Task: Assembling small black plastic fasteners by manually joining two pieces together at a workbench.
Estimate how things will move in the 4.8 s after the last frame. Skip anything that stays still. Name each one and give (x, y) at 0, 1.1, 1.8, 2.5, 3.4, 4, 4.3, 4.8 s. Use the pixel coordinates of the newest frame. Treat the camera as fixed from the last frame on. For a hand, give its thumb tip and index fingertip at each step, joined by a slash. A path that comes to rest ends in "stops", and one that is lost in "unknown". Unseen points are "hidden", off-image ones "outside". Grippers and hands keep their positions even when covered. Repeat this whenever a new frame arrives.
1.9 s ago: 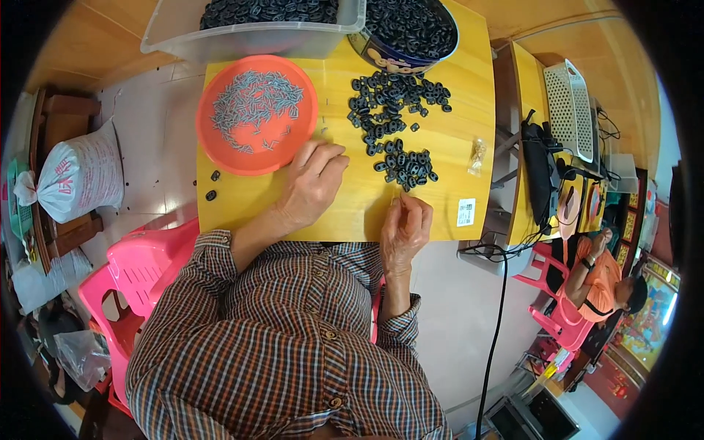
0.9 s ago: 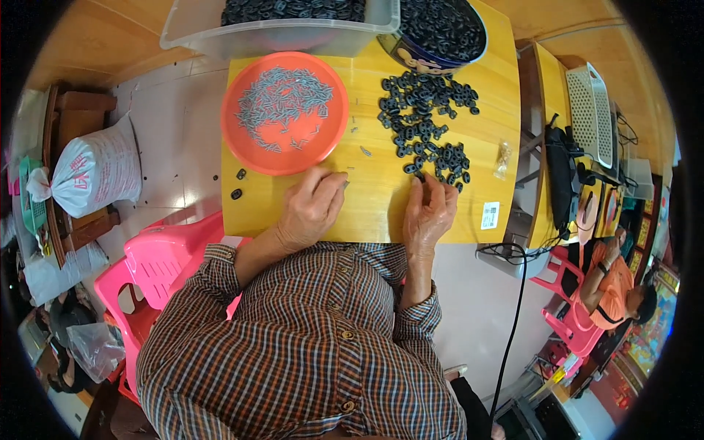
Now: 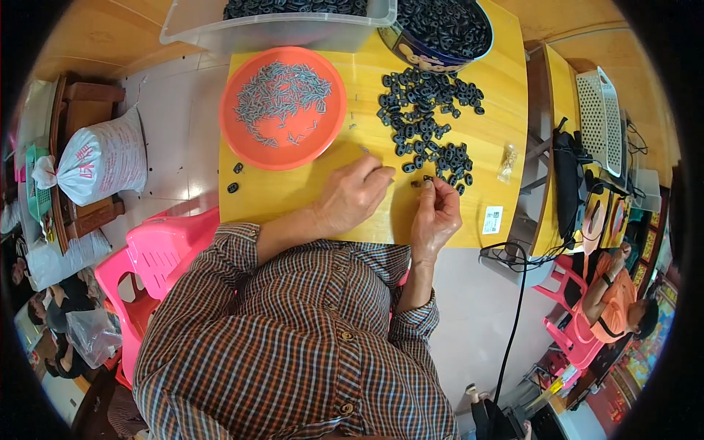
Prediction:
small black plastic fastener insert: (428, 179) (386, 200) (375, 197) (395, 178) (403, 175) (404, 180) (396, 180) (394, 181)
tiny metal spring: hidden hidden hidden (371, 178) (384, 177) (392, 175) stops
left hand: (384, 180)/(390, 170) (375, 199)/(378, 200) (344, 184)/(343, 169) (359, 180)/(360, 176) (394, 199)/(398, 190) (383, 177)/(390, 175) stops
right hand: (431, 184)/(433, 181) (390, 204)/(387, 202) (382, 198)/(379, 201) (399, 182)/(396, 180) (407, 182)/(405, 182) (413, 185)/(407, 186) (405, 185)/(400, 184) (401, 185)/(395, 185)

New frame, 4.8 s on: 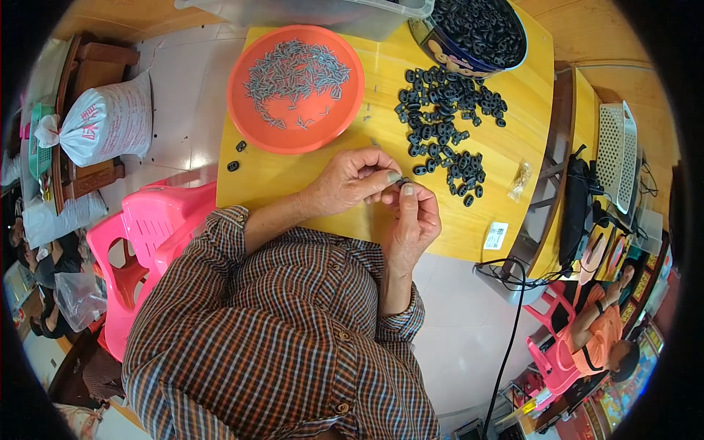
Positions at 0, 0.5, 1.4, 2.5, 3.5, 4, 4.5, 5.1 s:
small black plastic fastener insert: (403, 183) (402, 181) (402, 183) (426, 195) (441, 198) (427, 189) stops
left hand: (392, 176)/(397, 177) (391, 175)/(393, 176) (390, 179)/(394, 183) (408, 177)/(412, 169) (413, 176)/(422, 166) (406, 180)/(416, 169) (408, 186)/(425, 166) (407, 185)/(426, 172)
right hand: (410, 188)/(404, 187) (409, 188)/(402, 187) (406, 189)/(401, 193) (428, 202)/(422, 204) (446, 205)/(438, 204) (433, 197)/(427, 195) stops

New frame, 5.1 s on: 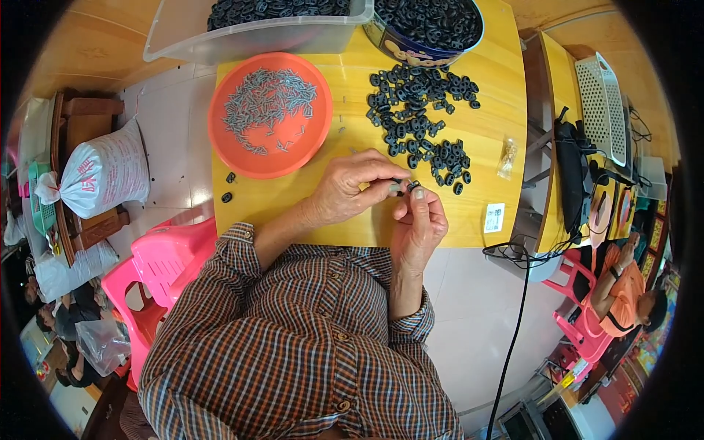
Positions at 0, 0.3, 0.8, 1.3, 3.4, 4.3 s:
small black plastic fastener insert: (414, 186) (418, 184) (410, 184) (407, 184) (402, 195) (398, 193)
right hand: (422, 192)/(412, 193) (426, 191)/(419, 191) (417, 191)/(412, 193) (415, 190)/(409, 192) (409, 197)/(406, 199) (404, 197)/(401, 199)

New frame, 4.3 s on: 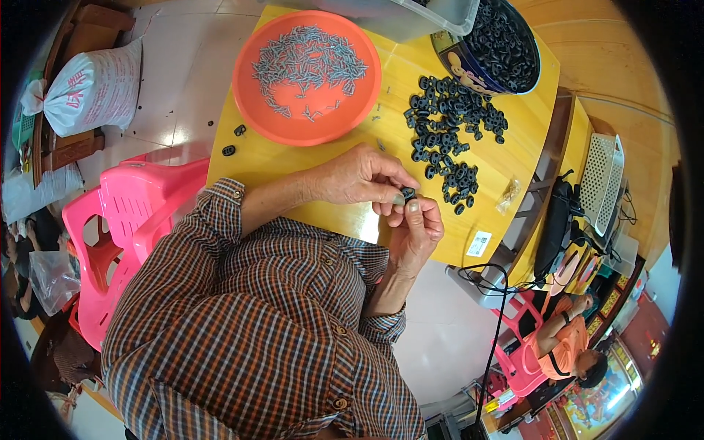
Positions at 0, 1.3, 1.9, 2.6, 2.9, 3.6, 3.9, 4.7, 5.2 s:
black oval plastic fastener shell: (407, 194) (377, 209) (366, 190) (362, 189) (362, 189) hidden hidden hidden hidden
left hand: (397, 197)/(416, 189) (372, 218)/(389, 206) (357, 191)/(375, 175) (366, 154)/(373, 147) (368, 152)/(371, 148) (396, 190)/(396, 192) (401, 188)/(400, 192) (399, 193)/(400, 193) (392, 191)/(399, 191)
right hand: (414, 203)/(410, 205) (388, 214)/(383, 217) (397, 210)/(398, 212) (397, 195)/(399, 197) (393, 191)/(395, 193) (405, 197)/(408, 198) (407, 201)/(407, 195) (408, 201)/(410, 200) (407, 200)/(406, 195)

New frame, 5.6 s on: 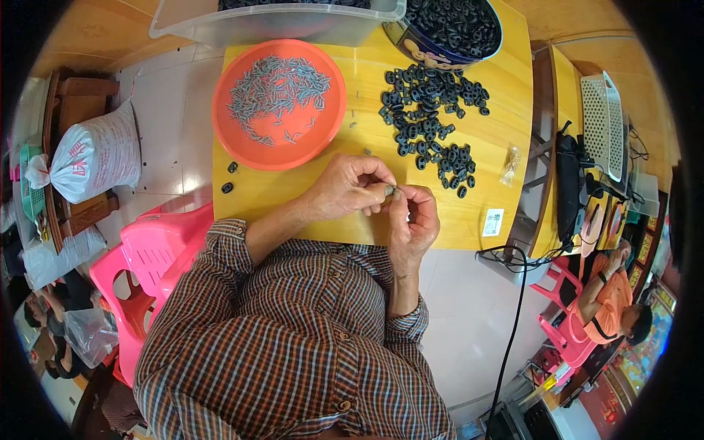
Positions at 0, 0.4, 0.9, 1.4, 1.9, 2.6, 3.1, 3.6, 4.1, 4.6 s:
small black plastic fastener insert: hidden hidden hidden hidden hidden hidden hidden hidden (431, 156) (423, 178)
left hand: (385, 188)/(390, 188) (388, 184)/(392, 183) (380, 185)/(381, 183) (379, 175)/(384, 171) (373, 174)/(376, 172) (369, 183)/(370, 182) (378, 191)/(381, 196) (378, 192)/(382, 195) (379, 190)/(382, 191) (388, 179)/(392, 179)
right hand: (399, 194)/(400, 191) (402, 186)/(402, 184) (395, 189)/(398, 184) (396, 181)/(398, 178) (393, 171)/(396, 171) (384, 194)/(387, 187) (390, 202)/(395, 201) (428, 182)/(431, 180) (439, 165)/(442, 159) (435, 176)/(424, 175)

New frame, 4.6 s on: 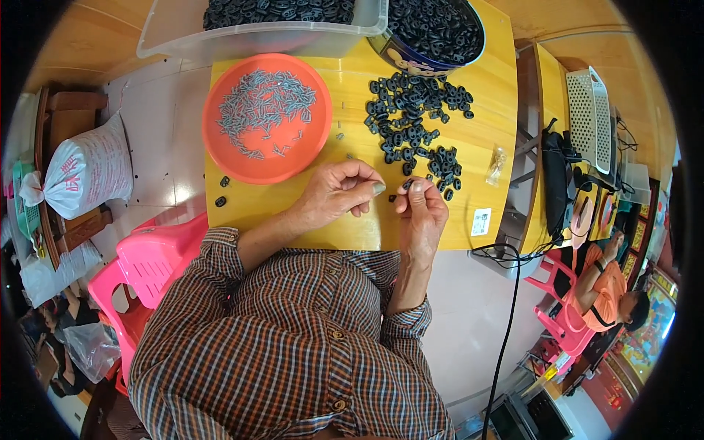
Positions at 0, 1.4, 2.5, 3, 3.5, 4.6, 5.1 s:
small black plastic fastener insert: (409, 184) (392, 194) (392, 196) (387, 197) (391, 194) (387, 191) (383, 189)
right hand: (421, 182)/(411, 181) (400, 196)/(394, 192) (398, 200)/(393, 200) (394, 201)/(390, 204) (397, 199)/(392, 199) (392, 198)/(388, 203) (390, 195)/(386, 201)

